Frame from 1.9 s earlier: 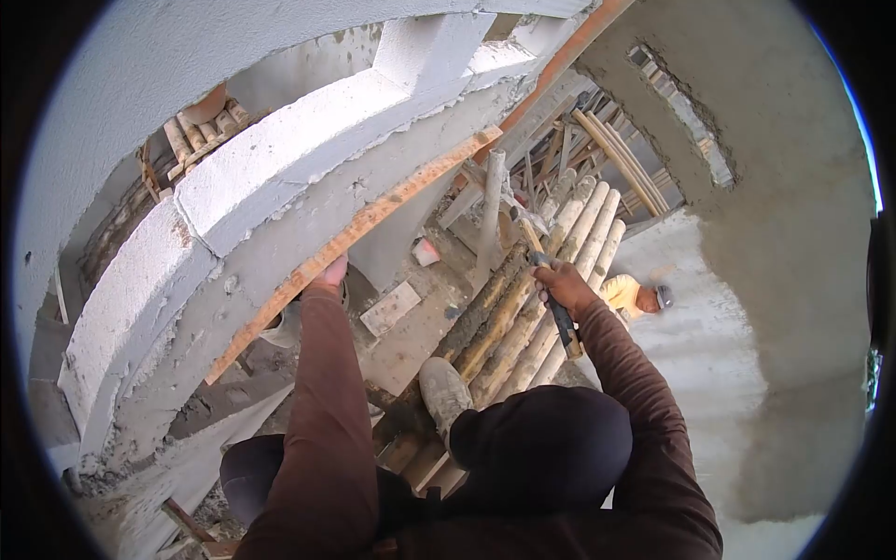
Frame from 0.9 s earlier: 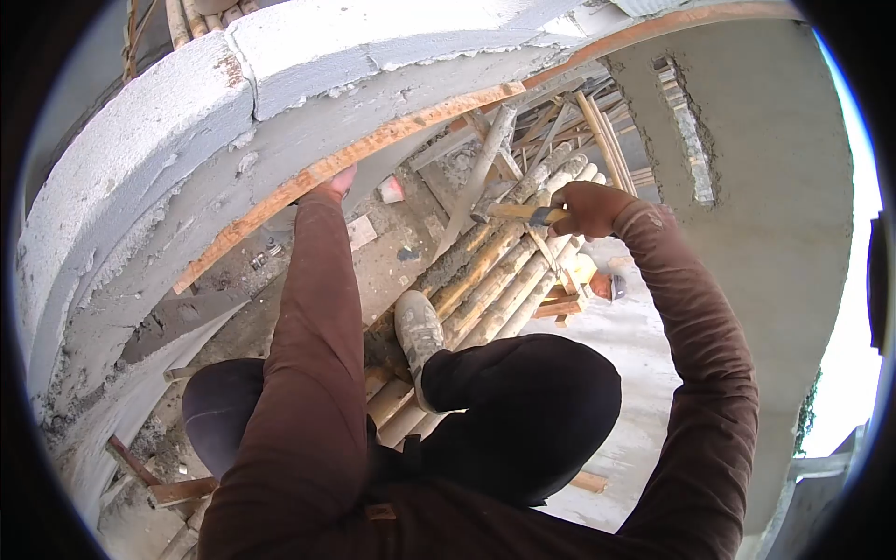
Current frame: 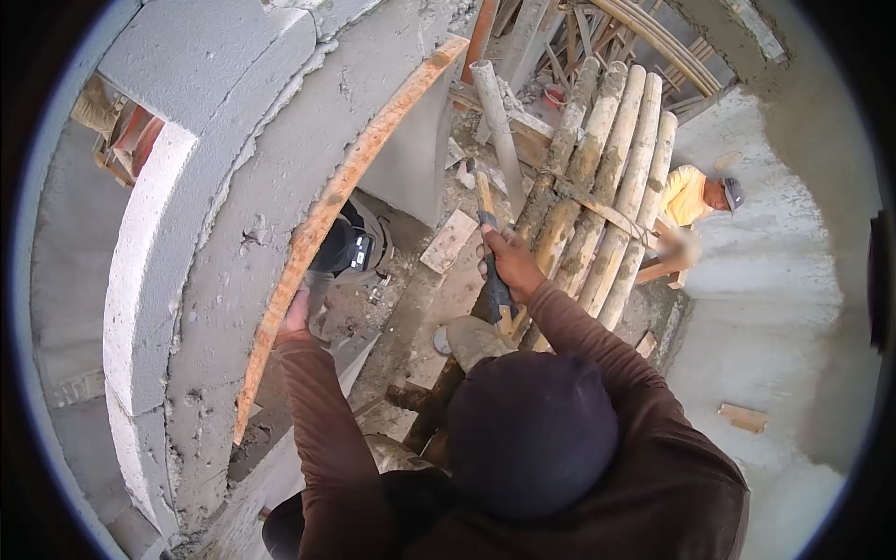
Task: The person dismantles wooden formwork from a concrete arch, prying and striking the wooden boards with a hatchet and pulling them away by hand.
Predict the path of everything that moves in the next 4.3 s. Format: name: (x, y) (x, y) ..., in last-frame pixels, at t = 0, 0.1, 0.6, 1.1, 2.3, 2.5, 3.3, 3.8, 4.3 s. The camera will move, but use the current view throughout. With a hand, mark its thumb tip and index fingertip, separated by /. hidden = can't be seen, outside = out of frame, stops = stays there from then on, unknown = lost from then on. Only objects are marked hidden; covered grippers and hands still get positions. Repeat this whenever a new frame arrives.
hatchet with wooden handle: (490, 238) (486, 224) (423, 274) (383, 283) (376, 277) (384, 280) (381, 277) (373, 271) (380, 276)
long narrow wooden board: (316, 224) (316, 219) (296, 206) (297, 180) (299, 175) (298, 176) (304, 175) (300, 172) (296, 177)
left hand: (255, 283)/(260, 259) (253, 284)/(259, 261) (271, 265)/(275, 251) (276, 267)/(276, 258) (274, 269)/(274, 261) (276, 267)/(277, 259) (282, 268)/(280, 266) (278, 268)/(275, 260) (274, 268)/(272, 265)
right hand: (485, 227)/(483, 241) (484, 211)/(476, 226) (424, 264)/(407, 270) (384, 262)/(365, 272) (373, 246)/(359, 259) (379, 260)/(362, 272) (382, 251)/(367, 263) (371, 247)/(353, 259) (378, 252)/(361, 264)

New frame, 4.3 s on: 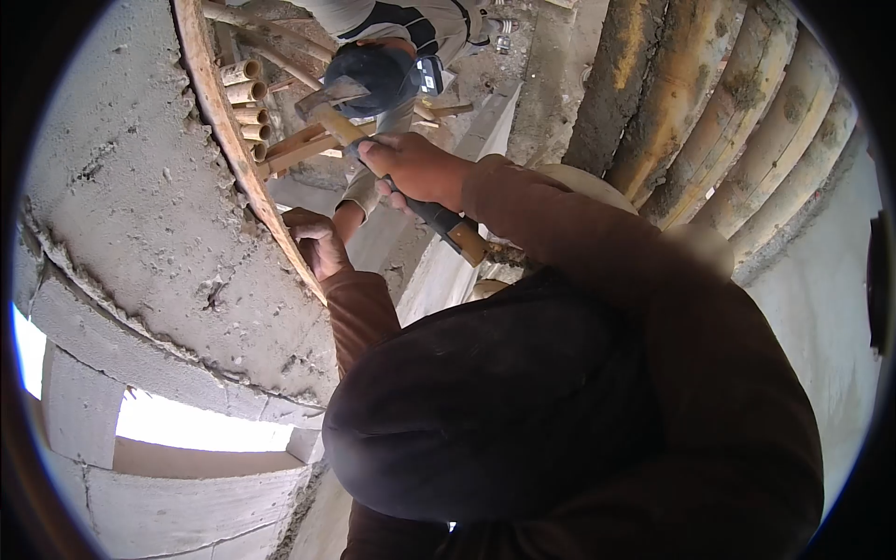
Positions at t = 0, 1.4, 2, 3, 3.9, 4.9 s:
hatchet with wooden handle: (388, 169) (391, 163) (370, 175) (440, 122) (448, 162) (586, 93)
long narrow wooden board: (224, 129) (221, 123) (221, 128) (258, 81) (291, 230) (302, 212)
left hand: (275, 231)/(271, 229) (275, 235)/(271, 232) (279, 230)/(274, 232) (279, 234)/(269, 214) (304, 283)/(292, 265) (305, 268)/(290, 240)
right hand: (361, 149)/(358, 161) (357, 141)/(356, 156) (341, 160)/(338, 177) (405, 134)/(415, 130) (445, 179)/(457, 165) (580, 119)/(603, 135)

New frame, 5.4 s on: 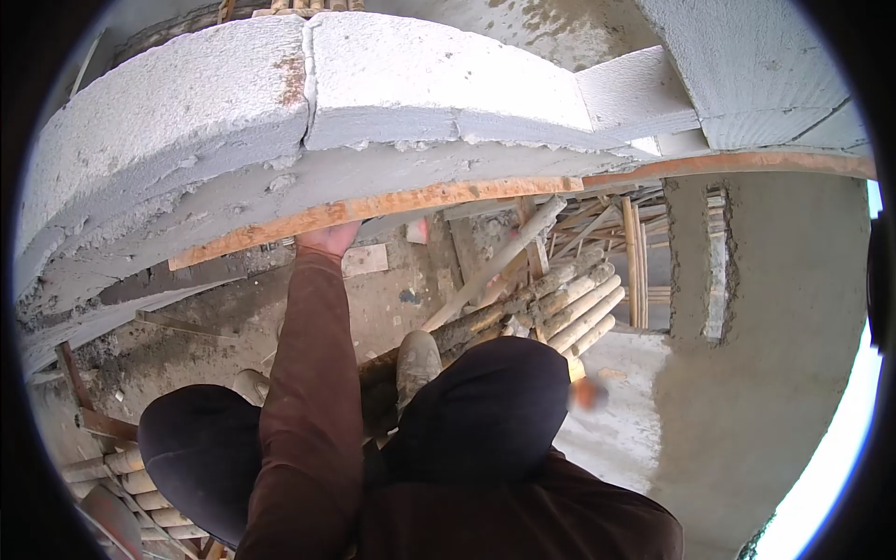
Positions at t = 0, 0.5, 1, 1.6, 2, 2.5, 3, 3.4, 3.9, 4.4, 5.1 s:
hatchet with wooden handle: (516, 321) (519, 323) (521, 326) (560, 232) (561, 231) (559, 229) (554, 224) (554, 223) (552, 222) (557, 229) (531, 260)
long narrow wooden board: (367, 207) (364, 208) (386, 202) (394, 199) (398, 200) (388, 203) (368, 209) (366, 211) (361, 210) (369, 205) (399, 199)
left hand: (302, 182)/(332, 163) (295, 177)/(326, 160) (330, 192)/(317, 168) (328, 193)/(313, 167) (333, 193)/(320, 168) (334, 192)/(322, 168) (326, 186)/(334, 174) (331, 190)/(334, 174) (342, 194)/(333, 172) (339, 195)/(328, 176) (299, 177)/(328, 161)
right hand: (506, 338)/(499, 346) (509, 338)/(501, 345) (517, 326)/(507, 329) (572, 218)/(565, 219) (574, 216)/(565, 216) (569, 218)/(561, 220) (564, 211)/(554, 210) (564, 207)/(555, 208) (562, 210)/(554, 213) (567, 215)/(559, 216) (542, 246)/(532, 248)

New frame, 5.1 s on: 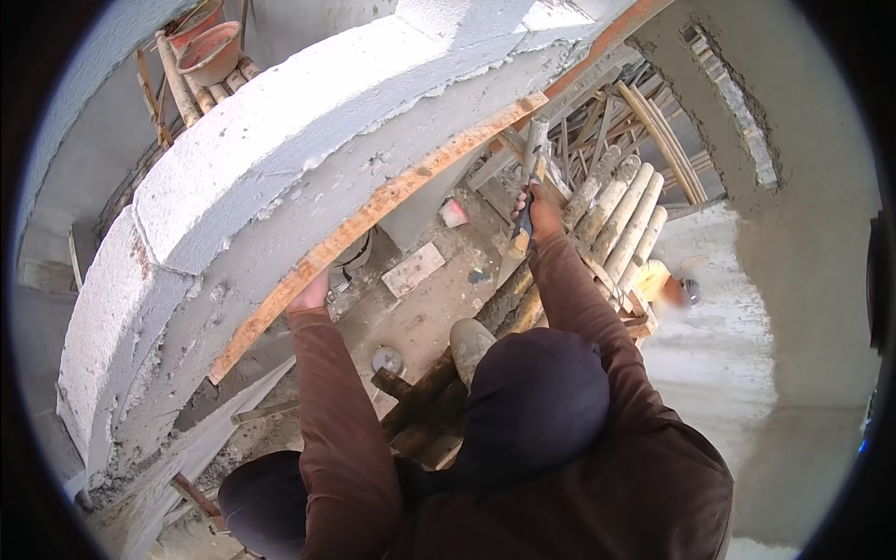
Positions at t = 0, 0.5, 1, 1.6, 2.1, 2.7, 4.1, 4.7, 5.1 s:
hatchet with wooden handle: (529, 200) (544, 236) (507, 228) (498, 202) (481, 185) (475, 178) (483, 176) (475, 190) (471, 174)
long narrow wooden board: (361, 221) (355, 194) (383, 138) (395, 104) (404, 96) stops
left hand: (265, 258)/(283, 229) (356, 194)/(378, 175) (478, 176)/(457, 162) (464, 142)/(458, 147) (468, 142)/(459, 150) stops
right hand: (532, 181)/(524, 188) (540, 219)/(532, 224) (513, 210)/(500, 213) (508, 191)/(496, 190) (492, 174)/(481, 175) (485, 172)/(472, 170) (498, 165)/(476, 162) (487, 179)/(473, 180) (488, 171)/(469, 167)

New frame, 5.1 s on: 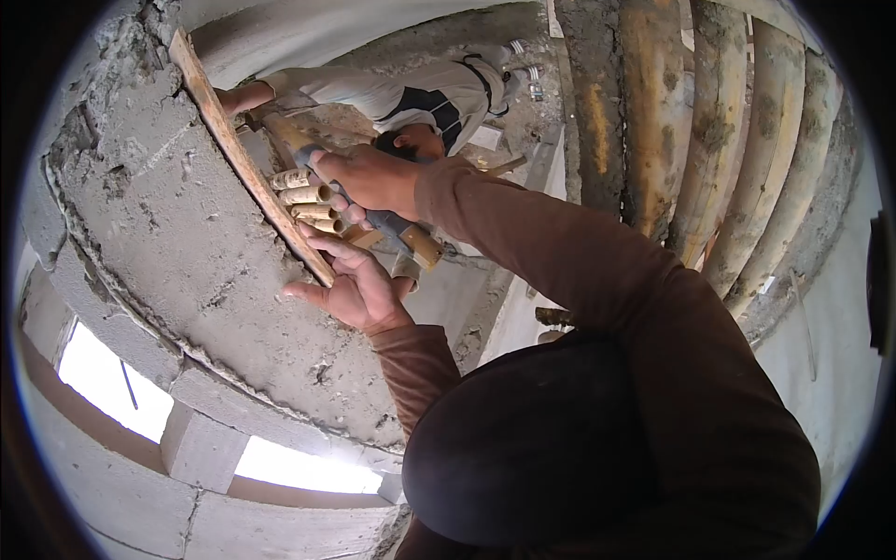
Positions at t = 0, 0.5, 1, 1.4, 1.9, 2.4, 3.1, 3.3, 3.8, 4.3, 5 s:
hatchet with wooden handle: (340, 182) (363, 179) (338, 183) (331, 173) (330, 184) (373, 203) (452, 251) (459, 260) (447, 314) (452, 337) (466, 305)
long narrow wooden board: (252, 179) (257, 177) (253, 179) (256, 178) (254, 179) (275, 180) (395, 215) (395, 215) (395, 215) (407, 246) (396, 269)
left hand: (286, 289)/(301, 223) (283, 292)/(296, 229) (284, 292)/(299, 229) (286, 294)/(301, 229) (287, 292)/(300, 229) (282, 293)/(296, 227) (378, 390)/(398, 358) (386, 476)/(399, 464) (437, 402)/(438, 383) (421, 401)/(420, 394) (423, 402)/(421, 390)
right hand: (342, 133)/(334, 166) (346, 151)/(344, 185) (315, 159)/(315, 193) (312, 153)/(313, 186) (324, 149)/(319, 186) (357, 188)/(359, 216) (436, 250)/(450, 252) (450, 267)/(472, 257) (448, 325)/(468, 307) (465, 358)/(472, 334) (476, 323)/(488, 302)

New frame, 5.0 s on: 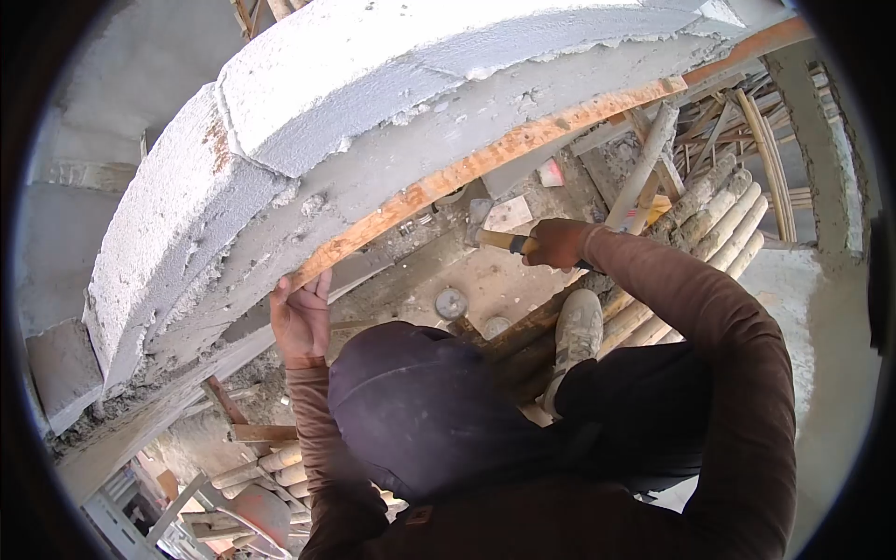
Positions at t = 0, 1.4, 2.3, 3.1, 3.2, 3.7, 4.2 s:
hatchet with wooden handle: (532, 246) (435, 303) (472, 422) (419, 337) (410, 327) (403, 315) (382, 280)
long narrow wooden board: (473, 165) (501, 157) stops
left hand: (283, 280)/(291, 264) (125, 136)/(112, 100) (228, 72)/(220, 124) (244, 96)/(204, 67) (205, 88)/(171, 58) (183, 83)/(166, 71) unknown
right hand: (525, 264)/(547, 261) (436, 285)/(422, 306) (481, 403)/(457, 421) (427, 325)/(411, 328) (416, 316)/(403, 320) (409, 303)/(393, 314) (390, 272)/(372, 282)

